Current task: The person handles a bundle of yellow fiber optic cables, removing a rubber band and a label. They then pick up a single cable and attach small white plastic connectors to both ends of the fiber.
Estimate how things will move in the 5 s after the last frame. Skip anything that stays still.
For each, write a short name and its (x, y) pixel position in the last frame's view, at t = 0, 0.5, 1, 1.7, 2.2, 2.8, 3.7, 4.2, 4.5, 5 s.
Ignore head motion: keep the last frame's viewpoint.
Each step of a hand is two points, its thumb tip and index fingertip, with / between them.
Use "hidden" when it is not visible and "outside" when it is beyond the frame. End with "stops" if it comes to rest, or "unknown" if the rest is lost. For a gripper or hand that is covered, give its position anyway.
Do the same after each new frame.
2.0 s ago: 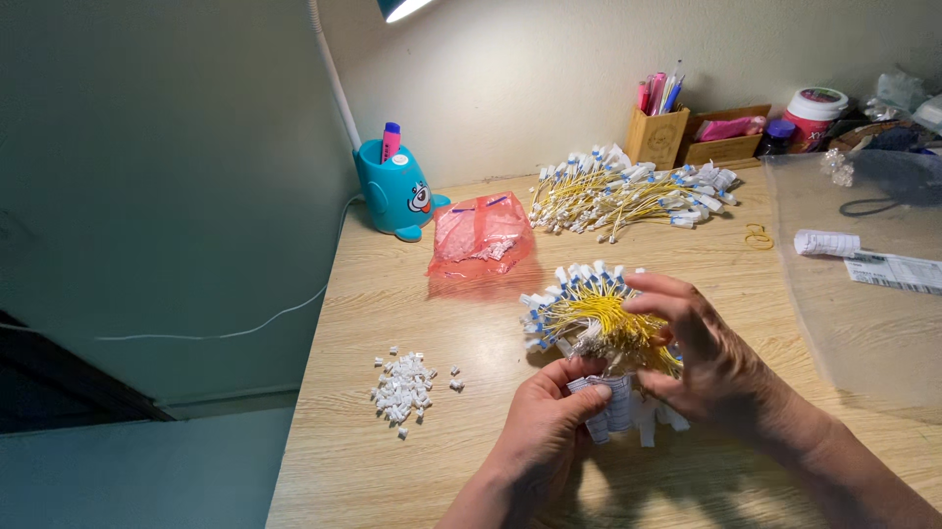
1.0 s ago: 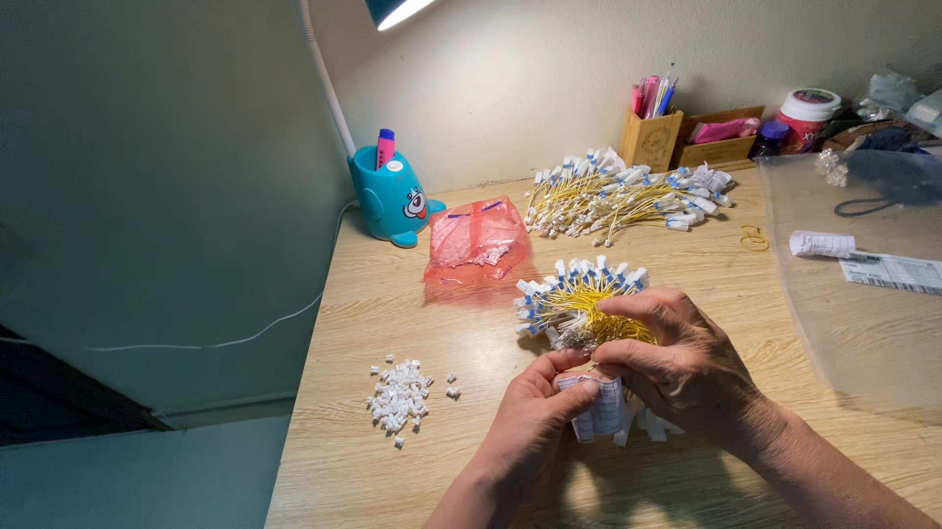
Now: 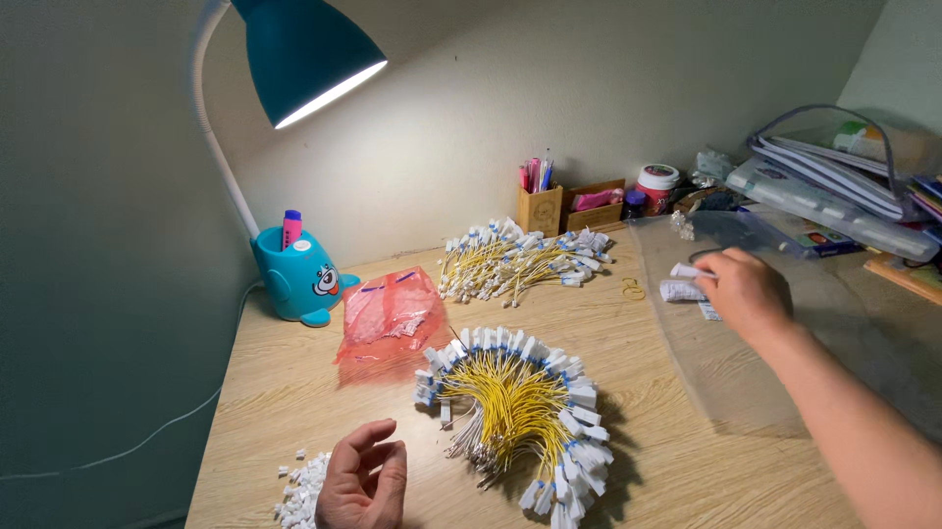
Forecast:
bundle of yellow cables with white plugs: (518, 407) (518, 407) (513, 406) (563, 394) (588, 404) (590, 400) (579, 398) stops
left hand: (402, 449)/(393, 427) (417, 470)/(422, 449) (526, 436)/(466, 410) (556, 442)/(540, 422) (544, 445)/(514, 403) (587, 356)/(513, 335) (529, 399)/(526, 354) (553, 408)/(522, 385) (556, 440)/(534, 397) (494, 369)/(497, 372)
right hand: (700, 281)/(698, 271) (654, 313)/(644, 287) (536, 476)/(554, 378) (645, 444)/(594, 390) (641, 380)/(625, 356) (606, 459)/(625, 362) (671, 485)/(626, 431) (624, 473)/(631, 383) (654, 428)/(639, 389) (618, 358)/(601, 332)

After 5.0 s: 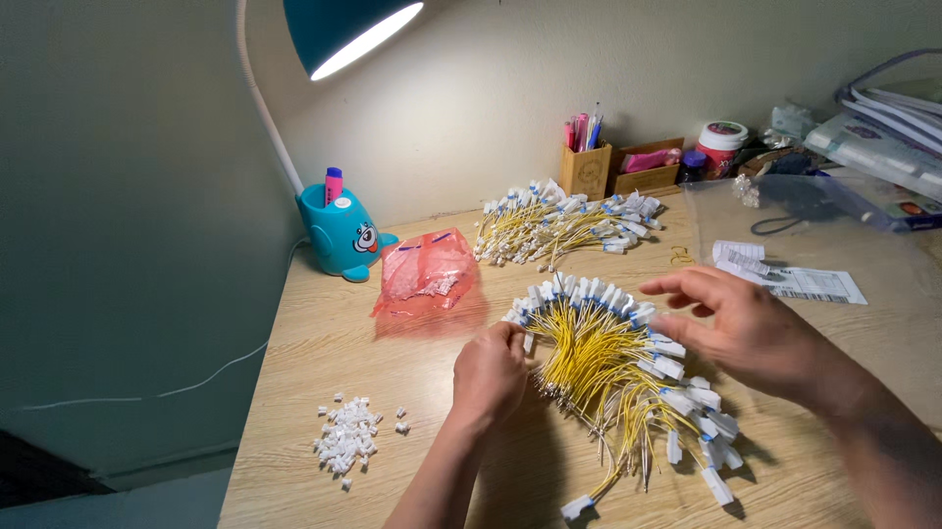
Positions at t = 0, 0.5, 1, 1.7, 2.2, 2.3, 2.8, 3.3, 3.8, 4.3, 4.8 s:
bundle of yellow cables with white plugs: (606, 363) (598, 354) (628, 358) (643, 352) stops
single yellow and white cable with plug: hidden (539, 291) (519, 277) (485, 435) (484, 389) (486, 385) (488, 383) (493, 387) (490, 406) (491, 408) (479, 384)
left hand: (524, 330)/(527, 334) (544, 290)/(530, 297) (495, 243)/(499, 244) (499, 383)/(491, 343) (452, 391)/(462, 381) (466, 402)/(468, 386) (461, 399)/(472, 409) (472, 405)/(488, 406) (467, 411)/(469, 420) (478, 410)/(479, 426) (425, 400)/(427, 419)
right hand: (654, 325)/(639, 298) (553, 371)/(553, 358) (580, 368)/(567, 345) (491, 358)/(474, 341) (519, 351)/(520, 362) (519, 351)/(520, 364) (520, 344)/(518, 354) (518, 356)/(514, 366) (513, 366)/(512, 376) (488, 379)/(498, 388) (523, 341)/(531, 359)

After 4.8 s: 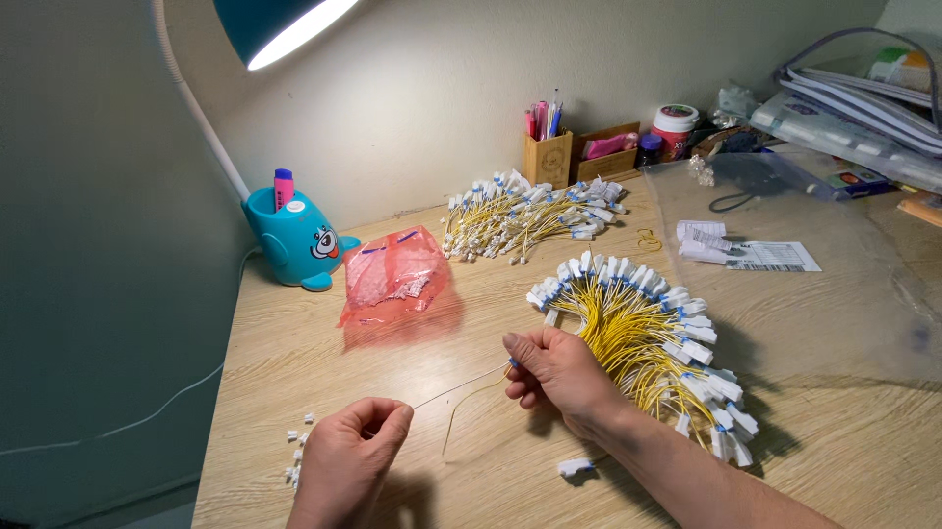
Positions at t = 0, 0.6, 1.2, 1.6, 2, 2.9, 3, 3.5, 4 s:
single yellow and white cable with plug: (464, 388) (465, 393) (466, 391) (465, 403) (442, 418) (487, 432) stops
left hand: (408, 411)/(411, 431) (411, 414)/(416, 434) (413, 412)/(417, 430) (431, 411)/(432, 431) (437, 413)/(437, 428) (387, 423)/(374, 416) (387, 425)/(375, 422) (364, 410)/(365, 408) (387, 428)/(381, 431)
right hand: (506, 338)/(515, 355) (512, 353)/(516, 376) (511, 353)/(517, 376) (488, 382)/(482, 367) (447, 408)/(447, 420) (452, 400)/(450, 403) stops

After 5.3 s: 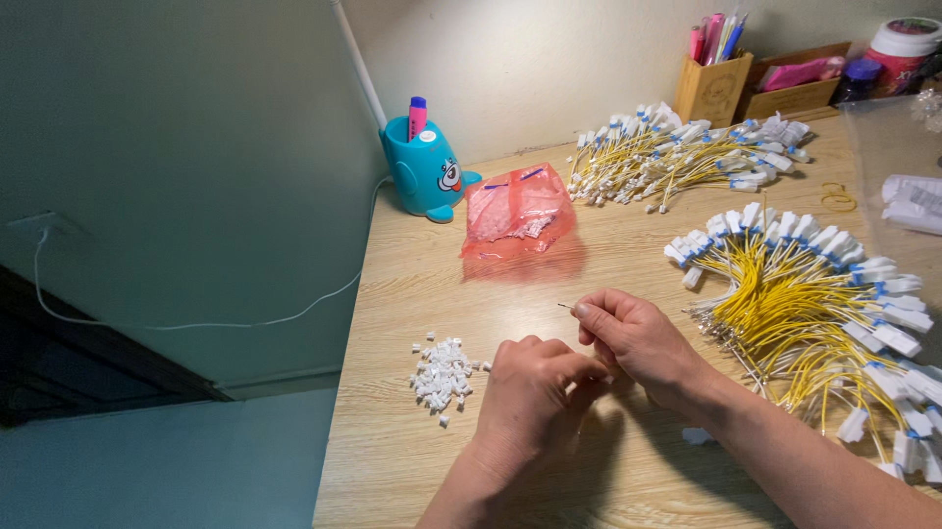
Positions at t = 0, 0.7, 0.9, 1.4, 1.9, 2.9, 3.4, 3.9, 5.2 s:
single yellow and white cable with plug: (611, 345) (604, 368) (599, 371) (597, 372) (597, 372) (596, 376) (593, 368) (612, 378) (612, 357)
small white plastic connector: hidden hidden (537, 321) (547, 331) (547, 334) (553, 338) (545, 331) (541, 333) (544, 339)
left hand: (605, 384)/(605, 379) (562, 349)/(560, 351) (542, 328)/(531, 322) (553, 343)/(543, 325) (551, 346)/(542, 333) (544, 341)/(553, 346) (546, 337)/(550, 321) (541, 336)/(531, 314) (544, 342)/(538, 320)
right hand: (578, 308)/(583, 330) (573, 314)/(578, 332) (567, 320)/(575, 343) (568, 329)/(578, 347) (567, 332)/(576, 352) (562, 336)/(570, 355) (565, 330)/(564, 333) (564, 333)/(569, 345) (571, 340)/(573, 343)

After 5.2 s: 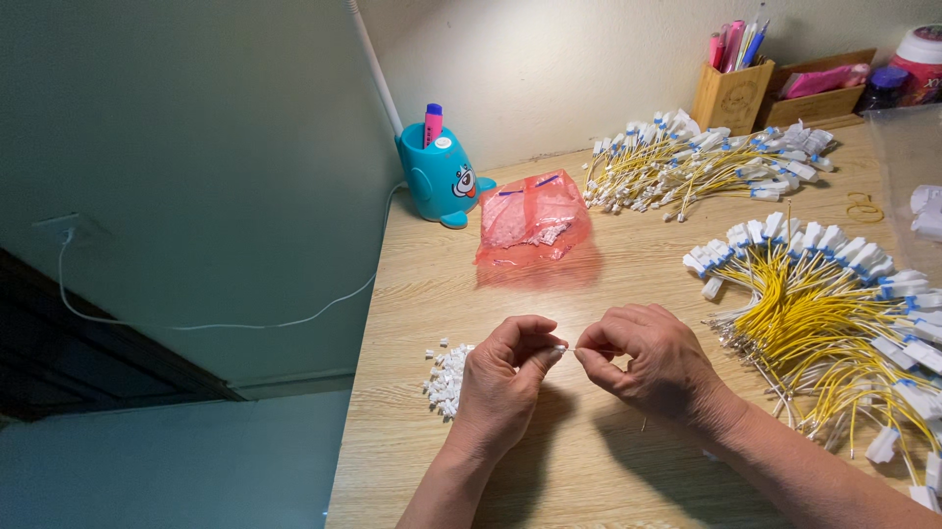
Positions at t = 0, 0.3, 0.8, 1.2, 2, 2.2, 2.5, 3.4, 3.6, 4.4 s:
single yellow and white cable with plug: (630, 367) (627, 361) (627, 360) (623, 364) (623, 364) (623, 363) (622, 363) (597, 337) (596, 342) (603, 355)
small white plastic connector: (561, 348) (565, 349) (560, 348) (564, 352) (564, 351) (564, 351) (565, 354) (544, 338) (549, 341) (561, 346)
left hand: (560, 350)/(555, 328) (565, 352)/(556, 332) (561, 352)/(561, 346) (564, 355)/(561, 354) (563, 353)/(561, 353) (561, 353)/(559, 354) (566, 357)/(562, 356) (545, 341)/(545, 341) (549, 344)/(550, 344) (562, 348)/(564, 348)

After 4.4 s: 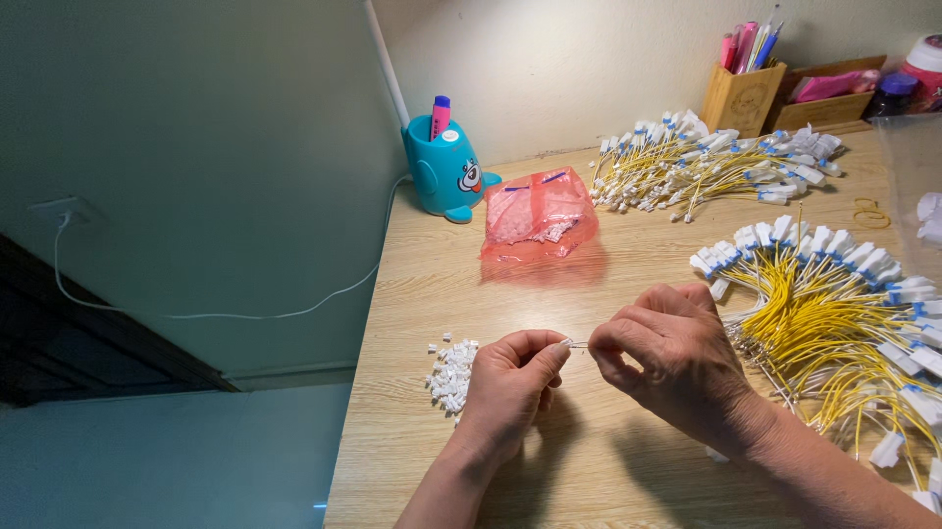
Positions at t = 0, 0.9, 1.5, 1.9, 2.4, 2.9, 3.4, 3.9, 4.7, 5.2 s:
single yellow and white cable with plug: (611, 354) (610, 354) (609, 356) (609, 356) (610, 356) (605, 350) (598, 350) (597, 350) (584, 343) (589, 341)
right hand: (596, 337)/(598, 353) (594, 339)/(601, 356) (593, 340)/(601, 359) (599, 340)/(605, 358) (598, 338)/(605, 359) (597, 345)/(606, 356) (590, 343)/(602, 354) (596, 336)/(610, 356) (590, 362)/(597, 375) (596, 338)/(601, 352)

